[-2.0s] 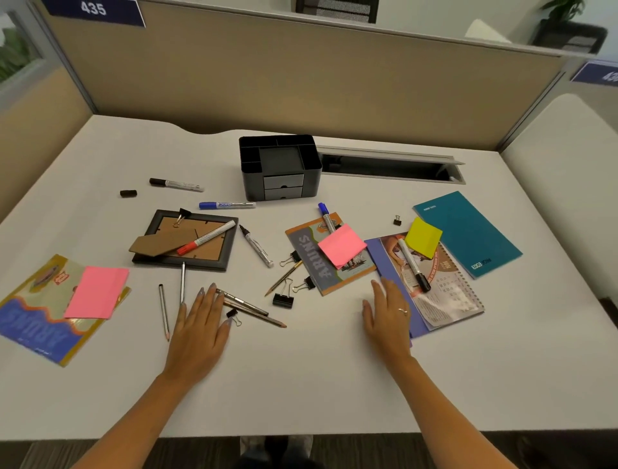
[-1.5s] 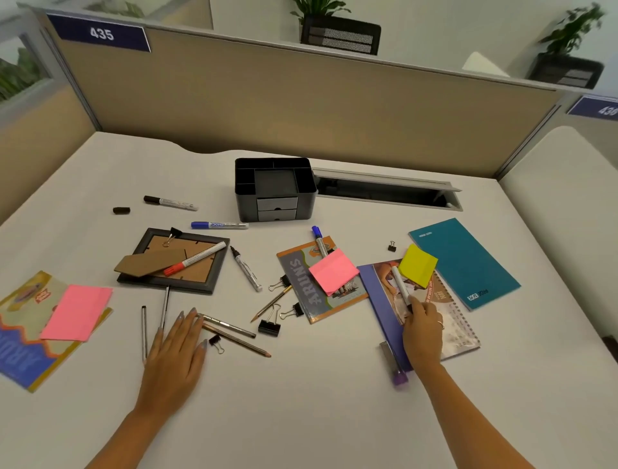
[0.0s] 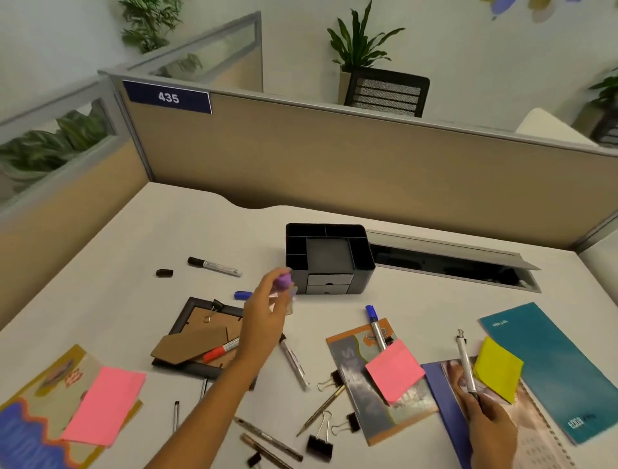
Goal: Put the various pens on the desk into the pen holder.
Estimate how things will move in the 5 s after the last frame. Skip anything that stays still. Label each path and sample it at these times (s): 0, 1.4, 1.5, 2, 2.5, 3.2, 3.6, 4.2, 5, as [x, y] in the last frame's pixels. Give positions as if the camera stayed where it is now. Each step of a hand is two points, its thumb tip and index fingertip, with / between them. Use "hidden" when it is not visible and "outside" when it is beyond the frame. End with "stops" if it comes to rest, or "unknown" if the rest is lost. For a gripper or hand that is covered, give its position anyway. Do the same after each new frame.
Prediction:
clear tube with purple cap: [285, 289] [302, 268] [302, 274] [302, 272] [299, 268] stops
black-capped marker: [466, 366] [371, 204] [361, 210] [357, 222] [363, 227] stops
blue-capped marker: [377, 328] [377, 328] [377, 328] [377, 328] [377, 328] [369, 301] [371, 210] [357, 225] [355, 224]
red-capped marker: [224, 349] [224, 349] [224, 349] [224, 349] [224, 349] [224, 349] [224, 349] [224, 349] [251, 297]
left hand: [293, 291]/[291, 272] [297, 278]/[296, 266] [295, 282]/[295, 271] [295, 282]/[296, 268] [294, 283]/[292, 256] [258, 324]/[245, 325] [257, 325]/[247, 324] [257, 330]/[257, 327] [232, 279]/[227, 264]
right hand: [466, 390]/[467, 394] [382, 199]/[383, 191] [372, 201]/[372, 197] [365, 214]/[364, 216] [375, 227]/[379, 219] [366, 304]/[369, 302] [382, 207]/[390, 190] [361, 219]/[363, 215] [295, 298]/[290, 294]

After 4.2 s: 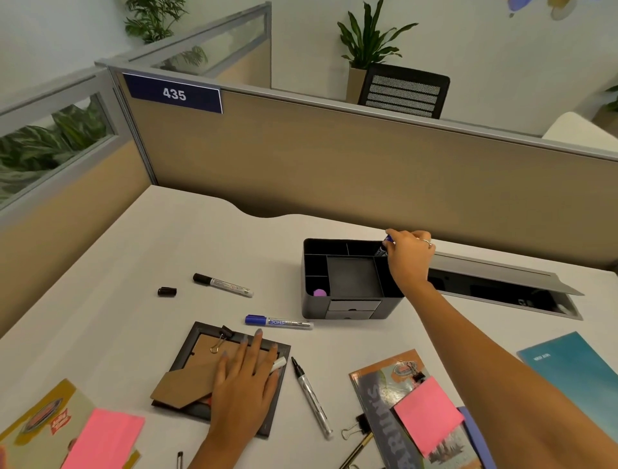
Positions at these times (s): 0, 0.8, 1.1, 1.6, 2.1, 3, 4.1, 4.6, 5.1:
red-capped marker: [276, 366] [271, 340] [305, 337] [391, 224] [381, 248] [382, 242] stops
blue-capped marker: [279, 322] [279, 322] [279, 322] [279, 322] [285, 321] [293, 317] [382, 235] [389, 244] [389, 247]
black-capped marker: [222, 285] [222, 285] [222, 285] [222, 285] [222, 285] [222, 285] [233, 291] [234, 295] [321, 282]
left hand: [273, 369]/[271, 360] [249, 317]/[243, 299] [263, 330]/[260, 323] [255, 325]/[250, 307] [257, 319]/[258, 314] [285, 292]/[283, 283] [223, 279]/[203, 279] [226, 267]/[225, 259] [333, 251]/[319, 217]
right hand: [390, 238]/[391, 233] [324, 343]/[317, 337] [330, 340]/[327, 330] [405, 215]/[415, 210] [390, 240]/[393, 239] [282, 317]/[284, 299] [382, 227]/[392, 220] [392, 238]/[394, 234] [330, 265]/[329, 237]

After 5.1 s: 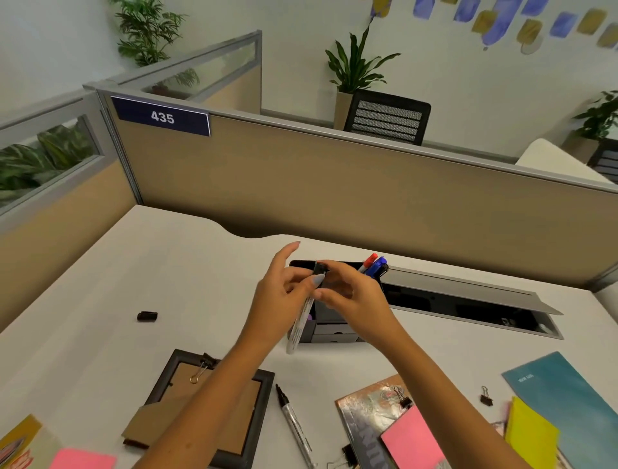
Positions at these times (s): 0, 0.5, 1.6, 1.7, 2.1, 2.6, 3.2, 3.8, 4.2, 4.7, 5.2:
black-capped marker: [305, 308] [345, 271] [363, 270] [359, 271] [359, 271] [359, 271] [359, 271] hidden hidden hidden hidden
black-tipped marker: [295, 426] [295, 426] [295, 426] [295, 426] [295, 426] [284, 413] [310, 397] [345, 459] outside outside outside
black marker cap: [147, 316] [147, 316] [147, 316] [147, 316] [147, 316] [146, 329] [204, 359] [271, 450] outside outside [368, 423]
left hand: [317, 276]/[303, 241] [299, 298]/[301, 284] [246, 352]/[241, 348] [238, 348]/[235, 340] [150, 342]/[148, 325] [147, 334]/[147, 327] [218, 364]/[219, 354] outside/[286, 435] outside outside/[328, 459] [293, 440]/[291, 429]
right hand: [313, 290]/[314, 262] [367, 244]/[364, 240] [379, 266]/[377, 256] [369, 281]/[366, 270] [301, 387]/[297, 377] [280, 416]/[298, 398] [303, 408]/[303, 399] outside/[343, 444] outside outside [348, 440]/[362, 406]

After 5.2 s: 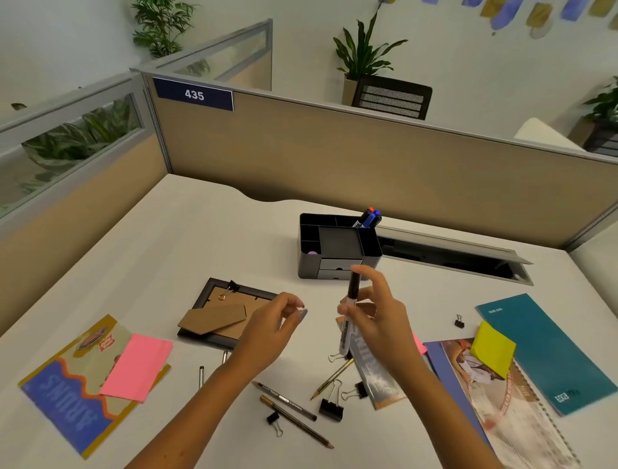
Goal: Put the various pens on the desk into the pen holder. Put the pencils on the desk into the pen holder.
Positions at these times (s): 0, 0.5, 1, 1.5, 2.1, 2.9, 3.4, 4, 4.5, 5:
black-tipped marker: [350, 312] [367, 221] [359, 206] [356, 218] [359, 218] hidden hidden hidden hidden hidden
black marker cap: [354, 284] [379, 206] [367, 196] hidden hidden hidden hidden hidden hidden hidden
gold and black pencil: [332, 378] [332, 378] [332, 378] [332, 378] [332, 378] [317, 379] [329, 333] [353, 240] [320, 227] [318, 237]
silver and black pencil: [285, 400] [285, 400] [285, 400] [285, 400] [285, 400] [285, 400] [308, 391] [319, 334] [312, 325] [309, 314]
dark pencil with gold end: [296, 422] [296, 422] [296, 422] [296, 422] [296, 422] [296, 422] [318, 402] [323, 333] [314, 316] [301, 323]
left hand: [304, 310]/[303, 307] [288, 317]/[286, 301] [289, 301]/[286, 303] [287, 304]/[286, 302] [285, 327]/[285, 315] [286, 413]/[286, 387] [298, 398]/[296, 386] [309, 362]/[312, 346] [310, 332]/[310, 327] [311, 318]/[311, 314]
right hand: [341, 300]/[350, 271] [372, 212]/[379, 199] [360, 200]/[368, 192] [368, 213]/[369, 216] [368, 271]/[363, 268] [329, 390]/[322, 381] [332, 334]/[332, 338] [355, 231]/[365, 212] [321, 215]/[324, 212] [324, 232]/[323, 230]

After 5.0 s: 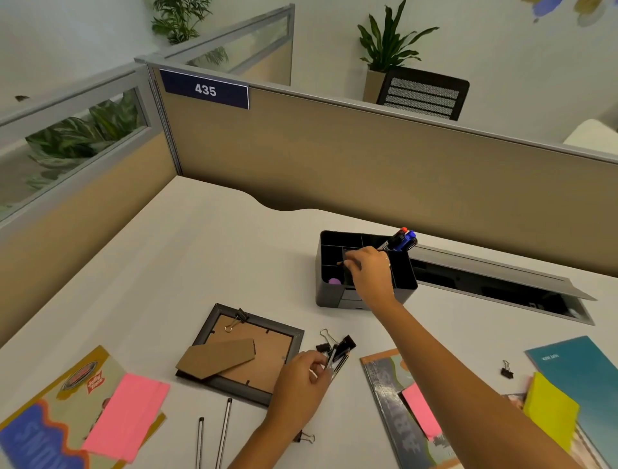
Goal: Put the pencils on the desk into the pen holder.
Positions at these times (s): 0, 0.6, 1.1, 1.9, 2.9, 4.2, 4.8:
silver and black pencil: [329, 361] [319, 351] [354, 272] [341, 263] hidden hidden hidden
dark pencil with gold end: [338, 366] [338, 366] [338, 366] [338, 366] [316, 402] [347, 249] hidden
silver striped pencil: [223, 433] [223, 433] [223, 433] [223, 433] [223, 433] [265, 356] [275, 313]
silver striped pencil: [199, 443] [199, 443] [199, 443] [199, 443] [205, 447] [261, 357] [274, 319]
left hand: [332, 368]/[332, 363] [320, 333]/[306, 306] [304, 340]/[307, 328] [297, 365]/[303, 359] [223, 425]/[189, 441] [257, 346]/[266, 345] [265, 308]/[255, 292]
right hand: [350, 257]/[348, 254] [328, 343]/[322, 348] [373, 285]/[366, 274] [340, 275]/[341, 260] [345, 428]/[333, 402] [360, 239]/[358, 226] [330, 262]/[326, 256]

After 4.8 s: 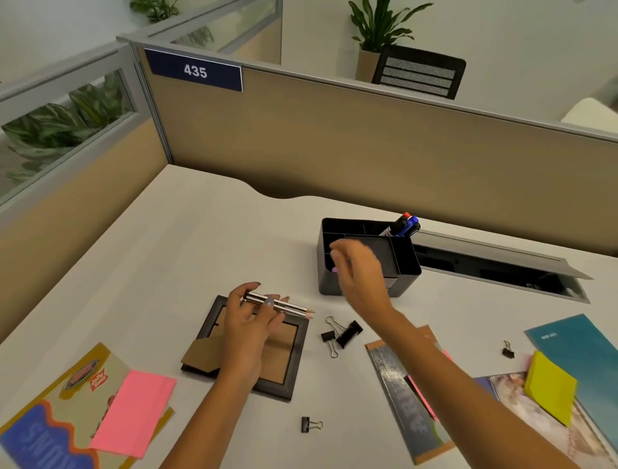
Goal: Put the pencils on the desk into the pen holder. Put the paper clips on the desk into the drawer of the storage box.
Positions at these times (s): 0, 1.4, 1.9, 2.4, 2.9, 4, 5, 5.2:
silver striped pencil: [279, 303] [337, 251] hidden hidden hidden hidden hidden hidden
silver striped pencil: [277, 308] [274, 317] [289, 303] [343, 226] [339, 247] hidden hidden hidden
translucent organizer drawer: [363, 284] [363, 284] [363, 284] [363, 284] [363, 284] [371, 281] [375, 295] [375, 295]
left hand: [271, 299]/[260, 283] [250, 313]/[254, 311] [270, 298]/[273, 297] [312, 361]/[302, 338] [309, 373]/[301, 341] stops
right hand: [336, 251]/[330, 244] [340, 247]/[335, 243] [317, 302]/[312, 290] [357, 226]/[359, 221] [341, 240]/[337, 238] [368, 291]/[372, 291] [368, 333]/[367, 318] [361, 346]/[351, 320]

